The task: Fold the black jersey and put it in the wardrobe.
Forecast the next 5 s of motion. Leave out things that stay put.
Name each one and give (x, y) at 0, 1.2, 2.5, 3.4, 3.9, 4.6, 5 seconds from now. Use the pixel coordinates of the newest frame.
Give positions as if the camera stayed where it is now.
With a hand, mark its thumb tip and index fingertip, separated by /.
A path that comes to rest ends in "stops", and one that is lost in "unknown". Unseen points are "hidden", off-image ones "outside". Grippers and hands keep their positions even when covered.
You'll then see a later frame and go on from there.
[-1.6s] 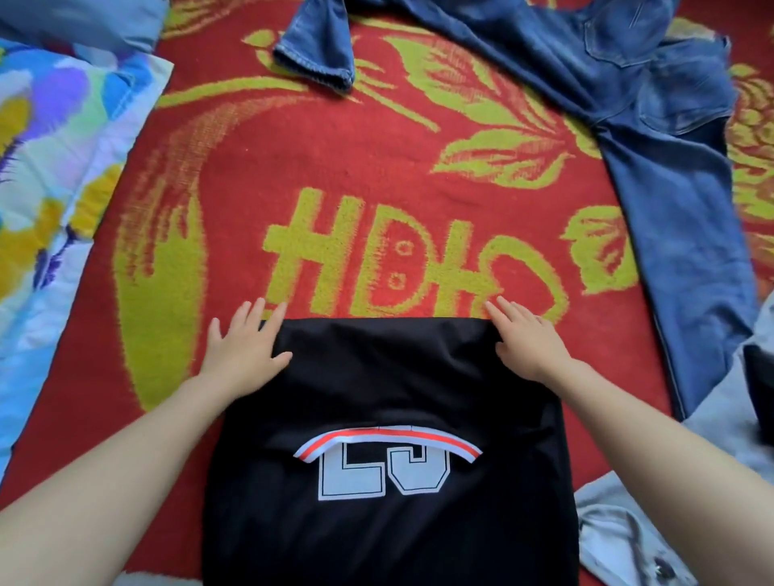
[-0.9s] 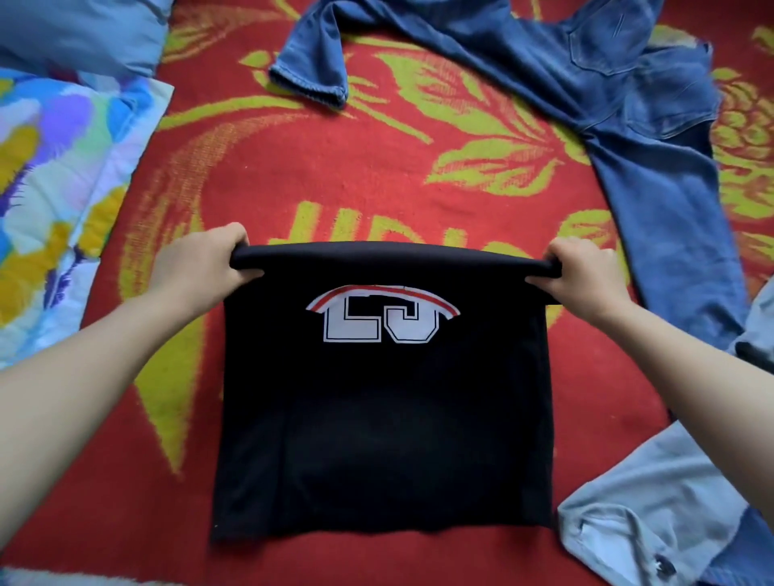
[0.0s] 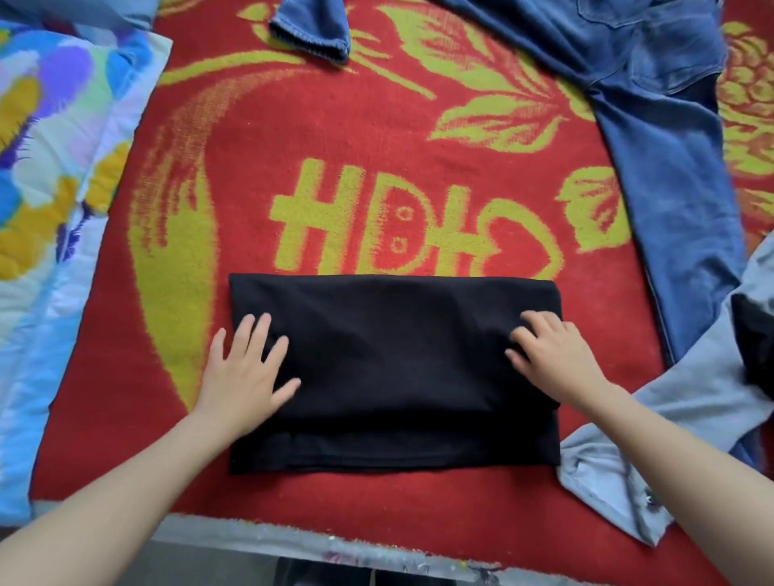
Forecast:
black numbered jersey: (394, 372) (395, 385) (390, 454) (389, 454) (388, 463) (304, 434) (301, 443)
left hand: (288, 392)/(265, 362) (232, 339)/(229, 330) (335, 442)/(315, 389) (370, 501)/(354, 438) (347, 473)/(329, 435) (307, 501)/(298, 417) (260, 539)/(287, 446)
right hand: (512, 357)/(528, 353) (570, 338)/(578, 337) (479, 425)/(495, 392) (503, 442)/(545, 412) (482, 428)/(505, 405) (386, 557)/(340, 464) (426, 515)/(343, 466)

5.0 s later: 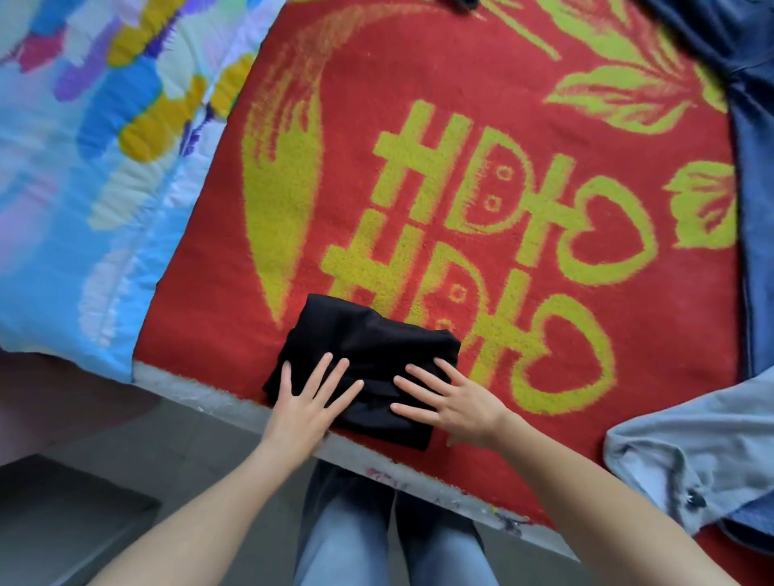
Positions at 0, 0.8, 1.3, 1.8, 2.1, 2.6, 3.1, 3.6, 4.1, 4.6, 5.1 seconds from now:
black numbered jersey: (366, 369) (361, 342) (27, 578) hidden hidden outside outside outside outside outside outside
left hand: (314, 442)/(358, 365) (326, 372)/(318, 325) outside unknown
right hand: (470, 458)/(402, 396) (389, 352)/(372, 352) outside unknown

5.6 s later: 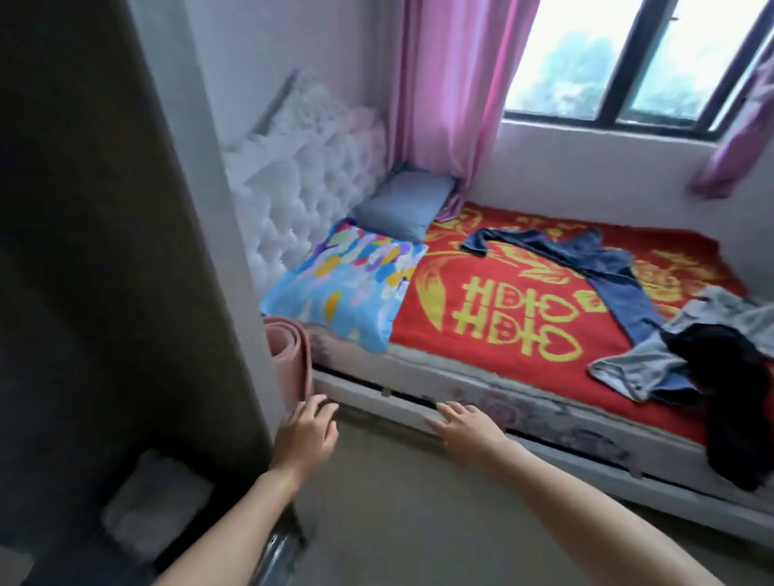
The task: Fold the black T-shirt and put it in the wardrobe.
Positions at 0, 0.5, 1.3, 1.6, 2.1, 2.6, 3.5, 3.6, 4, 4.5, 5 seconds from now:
black T-shirt with gray square: hidden hidden hidden hidden hidden outside (635, 248) (637, 242) (605, 232) (559, 205) (563, 203)
left hand: (332, 427)/(334, 425) (729, 528)/(736, 511) unknown
right hand: (444, 431)/(420, 403) outside unknown

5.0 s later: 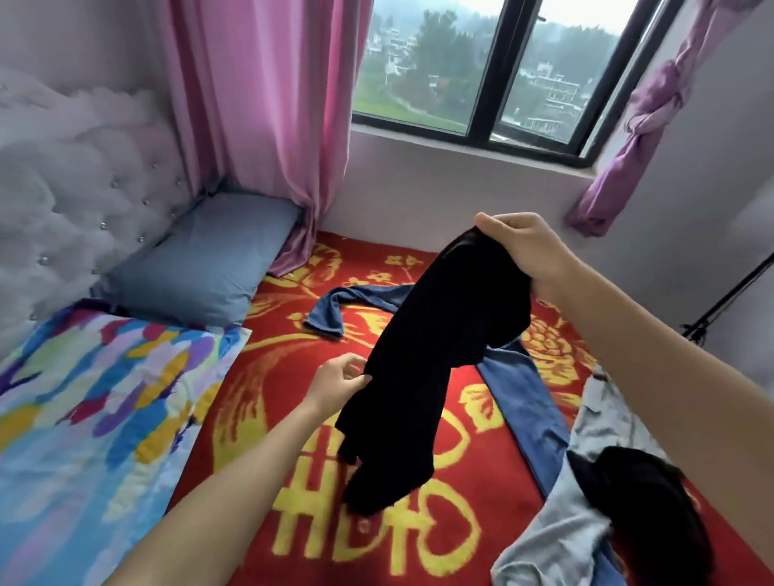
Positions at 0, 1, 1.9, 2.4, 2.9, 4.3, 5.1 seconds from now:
black T-shirt with gray square: (417, 362) (470, 457) (459, 504) (444, 483) (442, 404) (488, 386) (415, 385)
left hand: (373, 379)/(368, 371) (418, 327)/(403, 317) (320, 512)/(314, 511) (297, 523)/(293, 522) (422, 410)/(403, 373) (444, 272)/(433, 242) (433, 190)/(443, 211)
right hand: (471, 215)/(482, 245) (612, 437)/(601, 429) (391, 553)/(387, 555) (412, 507)/(403, 496) (448, 337)/(436, 329) (579, 251)/(570, 235) (437, 402)/(455, 340)

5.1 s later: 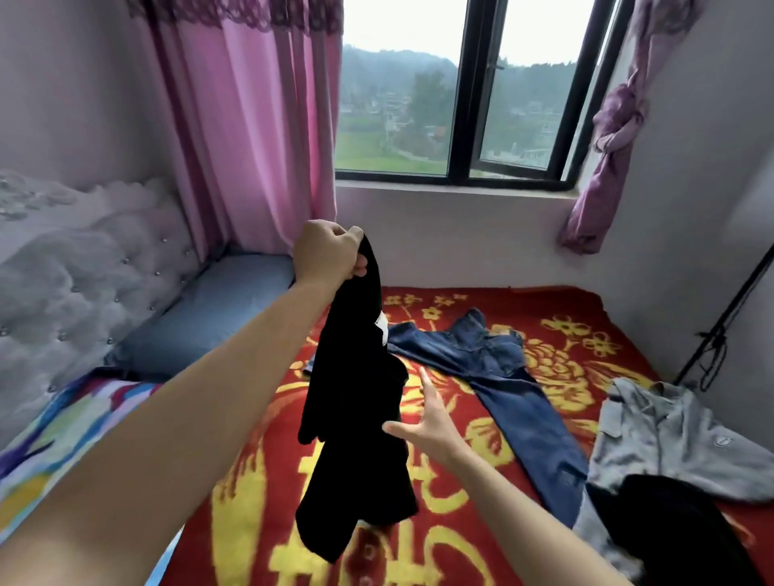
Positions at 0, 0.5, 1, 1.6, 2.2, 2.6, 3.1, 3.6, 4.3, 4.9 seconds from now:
black T-shirt with gray square: (354, 417) (316, 440) (329, 424) (349, 427) (333, 459) (347, 514) (358, 490) (364, 535) (358, 529) (356, 528)
left hand: (350, 233)/(356, 250) (232, 230)/(233, 247) (234, 278)/(214, 289) (240, 311)/(197, 323) (129, 329)/(116, 333) (237, 366)/(226, 369) (294, 400)/(260, 389) outside outside outside
right hand: (375, 431)/(410, 370) (358, 401)/(354, 394) (412, 303)/(426, 288) (447, 293)/(477, 300) (544, 329)/(536, 321) (440, 368)/(473, 374) (407, 395)/(423, 371) outside outside outside

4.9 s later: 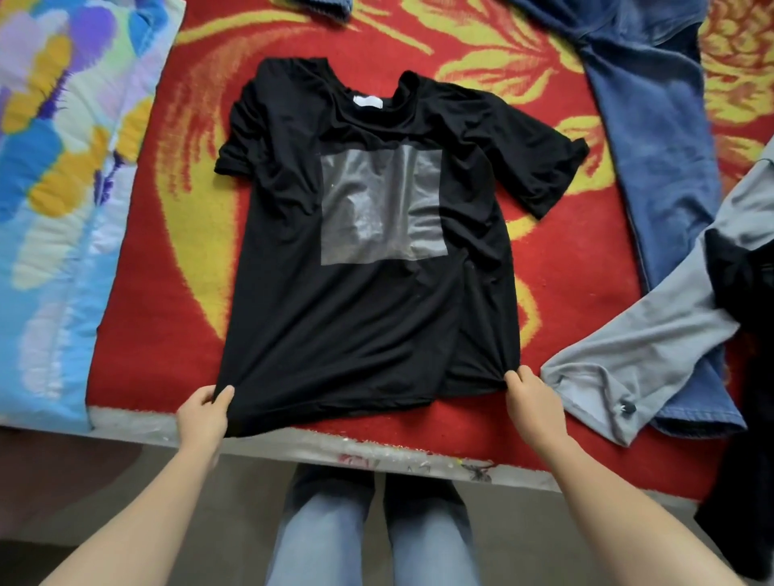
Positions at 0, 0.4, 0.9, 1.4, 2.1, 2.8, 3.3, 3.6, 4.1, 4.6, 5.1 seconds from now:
black T-shirt with gray square: (375, 248) (377, 270) (380, 270) (382, 265) (391, 217) (377, 247) (376, 223) (378, 229) (369, 209) (384, 252) (383, 224)
left hand: (229, 389)/(230, 392) (216, 410)/(204, 409) (266, 258)/(241, 243) (341, 214)/(332, 182) (389, 196)/(380, 162) (235, 155)/(206, 167) (176, 103)/(173, 103) (171, 109)/(166, 105) (336, 58)/(329, 29) (312, 210)/(312, 186) (300, 87)/(266, 63)
right hand: (526, 411)/(519, 401) (535, 447)/(532, 443) (516, 261)/(518, 266) (525, 187)/(542, 208) (541, 132)/(546, 118) (464, 138)/(472, 140) (488, 93)/(513, 91) (428, 131)/(453, 108) (435, 124)/(453, 100) (436, 167)/(450, 174) (489, 114)/(494, 89)

